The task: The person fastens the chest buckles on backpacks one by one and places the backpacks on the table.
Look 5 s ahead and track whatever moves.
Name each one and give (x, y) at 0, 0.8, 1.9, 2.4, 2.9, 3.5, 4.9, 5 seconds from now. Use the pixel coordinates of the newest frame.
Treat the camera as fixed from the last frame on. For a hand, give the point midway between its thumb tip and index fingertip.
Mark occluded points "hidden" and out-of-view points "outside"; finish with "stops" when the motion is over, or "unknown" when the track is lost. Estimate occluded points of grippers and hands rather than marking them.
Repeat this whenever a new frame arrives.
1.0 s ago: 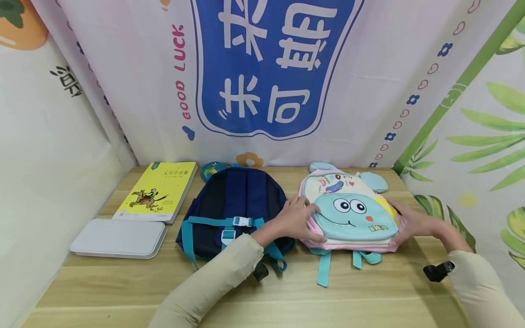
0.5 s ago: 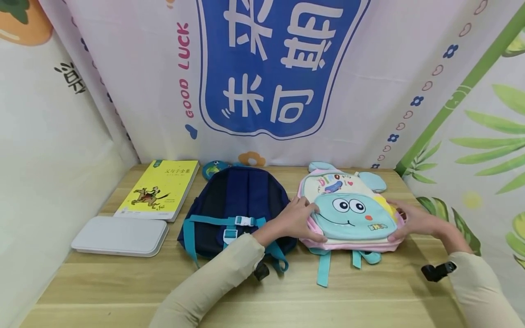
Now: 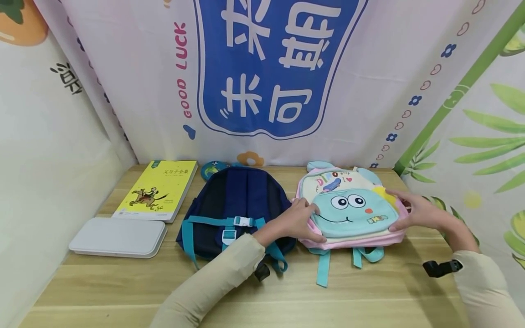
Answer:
pink cartoon backpack with teal straps: (351, 209) (356, 201) (364, 192) (354, 188) (345, 188) (342, 190) (332, 189) (331, 189)
left hand: (314, 226) (319, 228) (337, 226) (336, 223) (324, 210) (319, 157) (312, 155) (310, 154)
right hand: (378, 208) (382, 184) (373, 169) (346, 164) (332, 164) (324, 163) (334, 179) (334, 183)

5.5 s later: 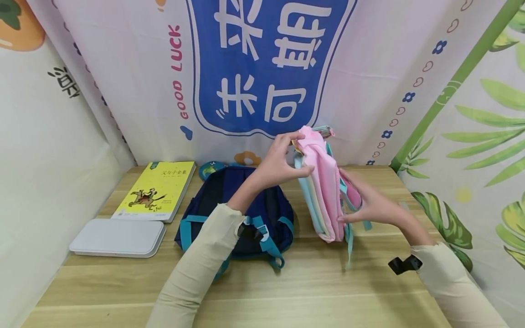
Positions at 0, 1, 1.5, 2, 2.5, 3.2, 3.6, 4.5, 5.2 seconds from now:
pink cartoon backpack with teal straps: (322, 185) (318, 187) (321, 190) (321, 193) (324, 194) (332, 198) (336, 198) (339, 201) (340, 201)
left hand: (300, 152) (293, 157) (289, 170) (287, 186) (291, 194) (299, 205) (302, 209) (304, 211) (305, 202)
right hand: (330, 192) (325, 208) (331, 206) (335, 208) (338, 211) (347, 216) (351, 216) (347, 221) (344, 207)

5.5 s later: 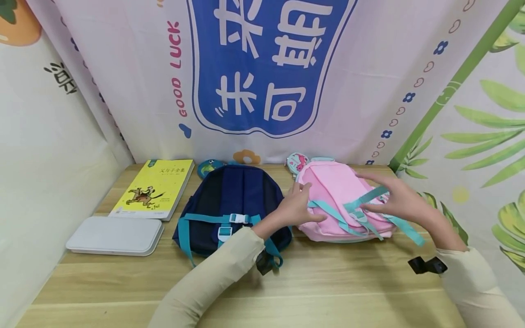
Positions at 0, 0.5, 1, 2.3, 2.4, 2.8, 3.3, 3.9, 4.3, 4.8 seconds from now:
left hand: (311, 200) (327, 194) (354, 193) (351, 203) (351, 203) stops
right hand: (350, 191) (358, 185) (361, 194) (360, 206) stops

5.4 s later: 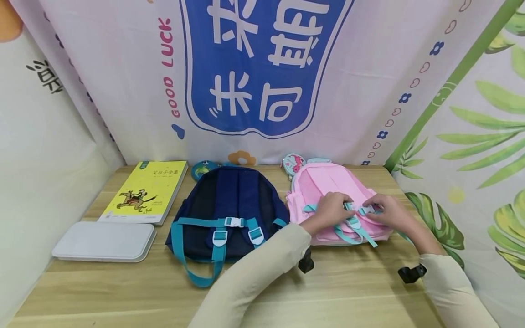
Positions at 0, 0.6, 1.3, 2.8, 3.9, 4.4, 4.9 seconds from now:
left hand: (347, 207) (342, 209) (338, 210) stops
right hand: (357, 211) (355, 211) (349, 212) (345, 212) (347, 209) stops

